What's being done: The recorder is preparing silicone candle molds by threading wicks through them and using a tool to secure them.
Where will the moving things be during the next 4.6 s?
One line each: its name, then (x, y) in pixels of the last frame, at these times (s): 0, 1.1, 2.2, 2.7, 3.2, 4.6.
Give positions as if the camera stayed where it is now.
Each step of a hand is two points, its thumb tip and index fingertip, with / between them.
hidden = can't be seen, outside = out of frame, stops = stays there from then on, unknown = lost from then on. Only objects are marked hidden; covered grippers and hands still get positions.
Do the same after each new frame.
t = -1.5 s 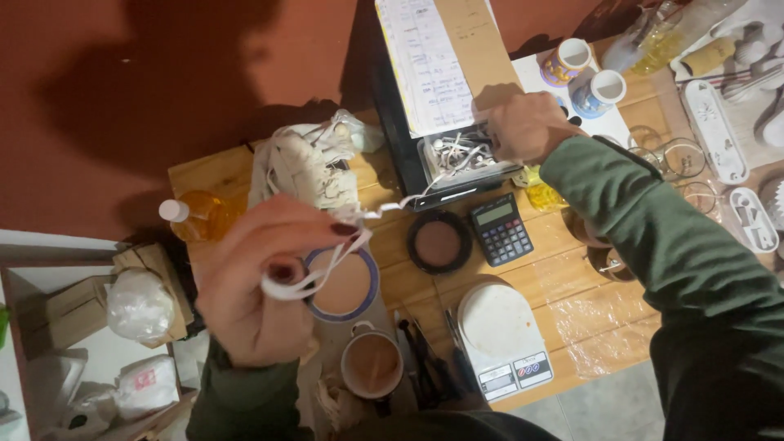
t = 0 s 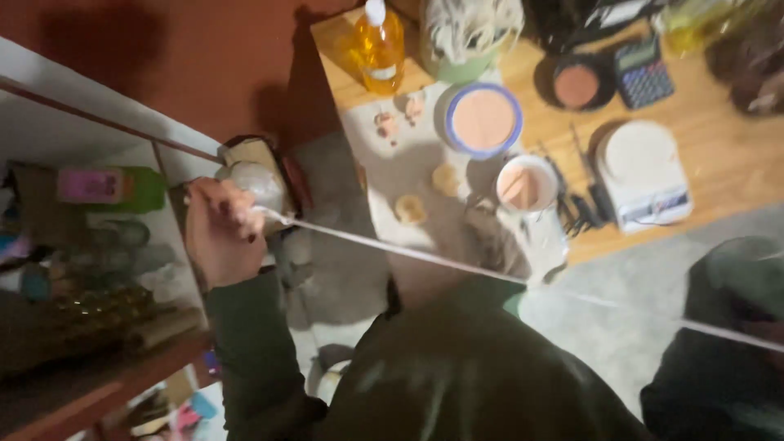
white wick string: (490, 273) (454, 285) (456, 259) (445, 278) (442, 266) hidden
thin metal needle: hidden (472, 284) (520, 237) hidden hidden hidden
left hand: (195, 189)/(223, 212) (454, 304)/(452, 300) (412, 265)/(412, 258) (430, 228)/(468, 244) (460, 277)/(493, 286) (455, 276)/(466, 262)
right hand: (781, 321)/outside (469, 306)/(465, 306) (541, 247)/(537, 243) (473, 325)/(472, 322) (468, 282)/(466, 273) (457, 277)/(467, 273)

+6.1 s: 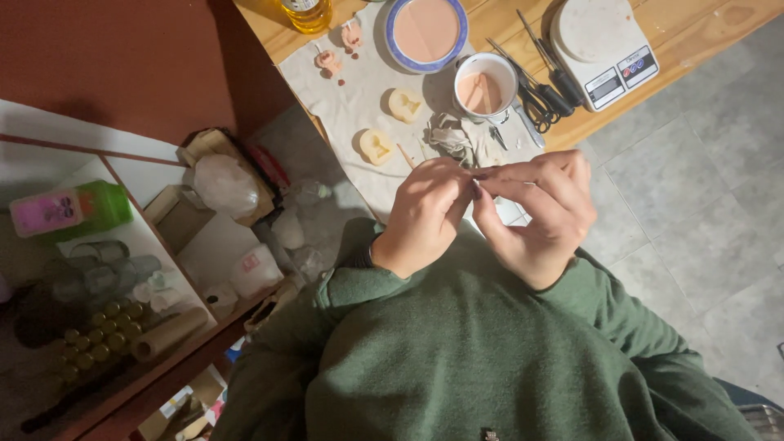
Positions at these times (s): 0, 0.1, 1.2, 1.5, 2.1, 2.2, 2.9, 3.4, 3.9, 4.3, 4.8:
white wick string: hidden hidden hidden (477, 202) (446, 200) (445, 197) (425, 198) (475, 190) (497, 203) stops
thin metal needle: hidden hidden hidden hidden hidden (485, 205) (461, 173) hidden hidden hidden hidden
left hand: (469, 188)/(469, 181) (475, 188)/(473, 184) (477, 188)/(478, 180) (478, 183)/(487, 167) (479, 188)/(489, 171) (479, 189)/(487, 169) (461, 186)/(463, 166) (468, 190)/(477, 189) (485, 189)/(489, 178) (482, 188)/(484, 187) (483, 190)/(486, 186)
right hand: (480, 188)/(486, 180) (483, 186)/(488, 180) (484, 188)/(491, 180) (486, 185)/(493, 177) (494, 190)/(499, 188) (498, 189)/(501, 186) (496, 184)/(499, 180) (486, 193)/(493, 186) (506, 190)/(518, 194) (499, 197)/(508, 202) (497, 194)/(509, 200)

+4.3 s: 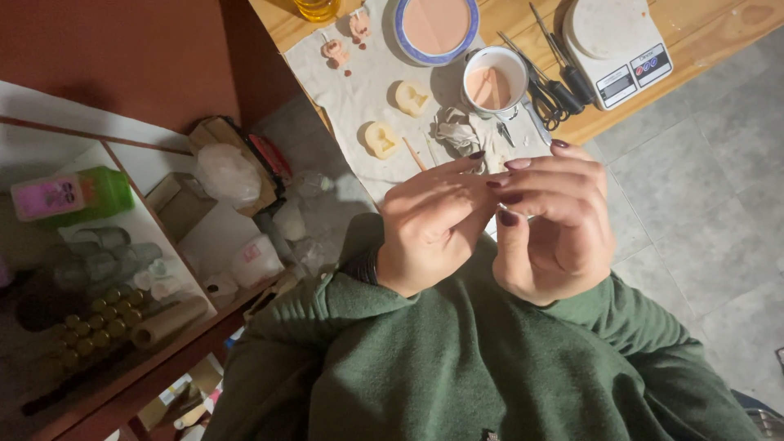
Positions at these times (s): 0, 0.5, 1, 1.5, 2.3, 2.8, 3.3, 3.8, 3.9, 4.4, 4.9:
white wick string: (502, 206) (501, 205) (505, 199) hidden hidden hidden (498, 172) (500, 175) (500, 174) (459, 169) (496, 168)
thin metal needle: hidden hidden hidden hidden hidden hidden hidden (486, 193) (489, 192) (507, 189) hidden
left hand: (491, 189)/(493, 187) (491, 190)/(495, 186) (489, 189)/(492, 187) (479, 185)/(496, 183) (496, 182)/(506, 163) (490, 177)/(497, 165) (480, 163)/(483, 157) (476, 167)/(475, 161) (477, 167)/(477, 156) (478, 163)/(480, 164) (479, 173)/(483, 158)
right hand: (508, 198)/(517, 204) (506, 195)/(519, 201) (511, 187)/(520, 188) (513, 180)/(517, 183) (525, 173)/(523, 176) (506, 177)/(511, 181) (487, 182)/(509, 176) (498, 181)/(546, 168) (503, 180)/(546, 166) (518, 176)/(554, 161) (493, 172)/(532, 160)

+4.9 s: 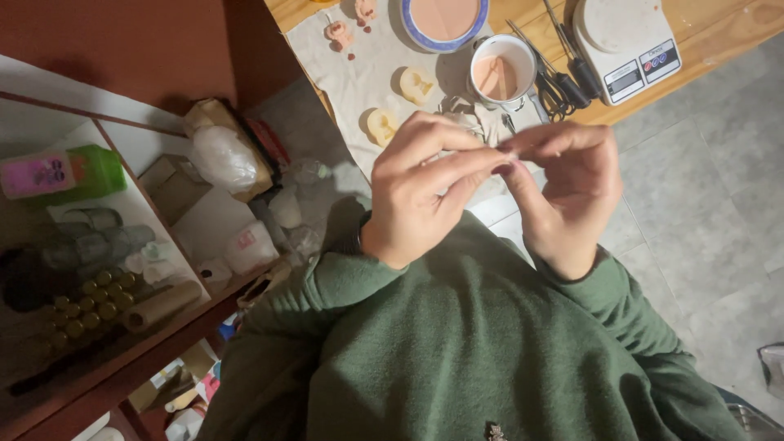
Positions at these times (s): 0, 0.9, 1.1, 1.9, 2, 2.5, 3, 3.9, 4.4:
white wick string: (510, 159) (434, 166) (424, 156) (423, 152) (432, 152) (431, 202) (466, 184) (457, 199) (469, 221)
thin metal needle: hidden hidden hidden (495, 167) (504, 165) (472, 216) (483, 163) (492, 137) (471, 175)
pale yellow silicone mold: (382, 126) (382, 126) (362, 101) (377, 51) (388, 65) (414, 110) (429, 137) (412, 145) (410, 169)
left hand: (492, 164)/(498, 147) (448, 193)/(448, 186) (365, 102)/(338, 107) (348, 47)/(396, 43) (353, 53)/(419, 54) (377, 99)/(443, 108) (403, 138)/(446, 101) (426, 197)/(404, 125) (401, 216)/(401, 164)
right hand: (506, 163)/(547, 152) (504, 143)/(502, 138) (495, 133)/(492, 130) (516, 160)/(510, 158) (531, 164)/(526, 164) (505, 206)/(519, 205) (498, 154)/(503, 154) (485, 165)/(475, 161) (496, 192)/(493, 191)

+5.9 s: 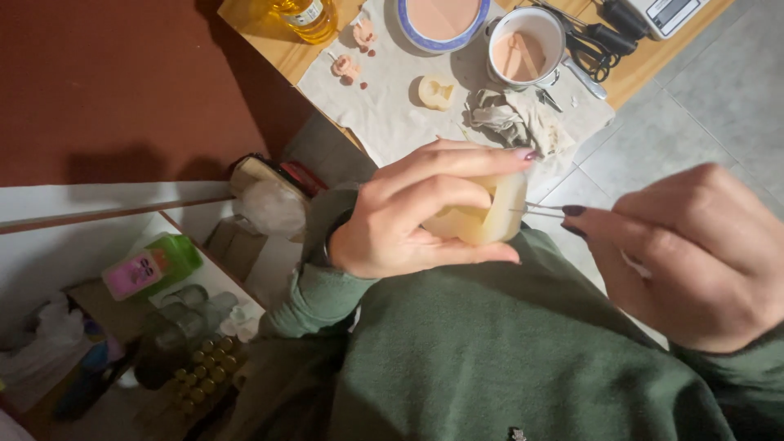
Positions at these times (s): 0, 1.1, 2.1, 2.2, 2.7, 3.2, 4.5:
white wick string: (543, 207) (533, 204) (488, 187) (492, 186) (475, 184) (474, 176) (474, 200)
thin metal needle: (539, 213) (495, 185) (469, 151) (468, 151) (458, 132) (451, 131) (485, 155)
pale yellow silicone mold: (481, 206) (476, 183) (467, 144) (466, 144) (457, 131) (455, 126) (479, 156)
left hand: (509, 271)/(483, 207) (470, 234)/(456, 131) (483, 171)/(472, 100) (485, 168)/(472, 97) (476, 159)/(458, 94) (472, 154)/(457, 90) (484, 186)/(489, 121)
right hand: (589, 220)/(588, 213) (527, 187)/(531, 181) (507, 193)/(521, 166) (515, 174)/(519, 147) (512, 152)/(516, 140) (505, 176)/(507, 175) (494, 167)/(494, 159)

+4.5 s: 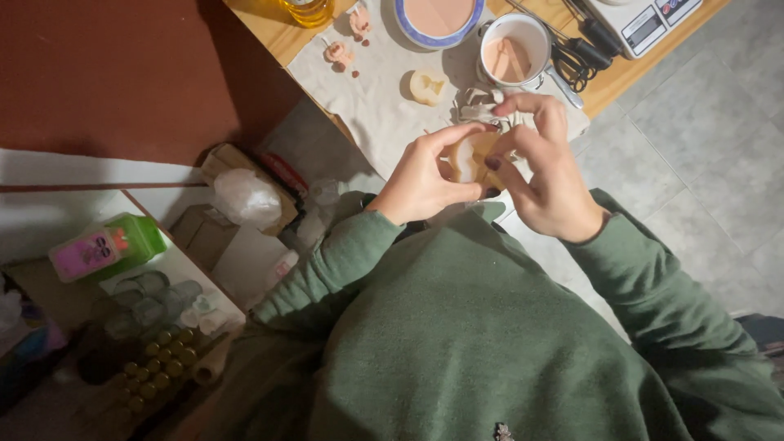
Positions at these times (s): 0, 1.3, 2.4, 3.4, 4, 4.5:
white wick string: (472, 203) (515, 172) (482, 134) (508, 152) (514, 152) (518, 152)
thin metal needle: (485, 159) (537, 148) (516, 168) (540, 192) (514, 204) (520, 204)
pale yellow silicone mold: (478, 160) (481, 186) (503, 181) (518, 212) (515, 213) (520, 208)
left hand: (482, 190)/(490, 126) (484, 217)/(494, 165) (486, 159)/(489, 154) (486, 184)/(489, 192) (490, 185)/(490, 189) (503, 188)/(500, 180)
right hand: (493, 173)/(494, 164) (538, 146)/(539, 141) (534, 184)/(542, 178) (556, 198)/(563, 194) (545, 212)/(547, 204) (537, 214)/(544, 206)

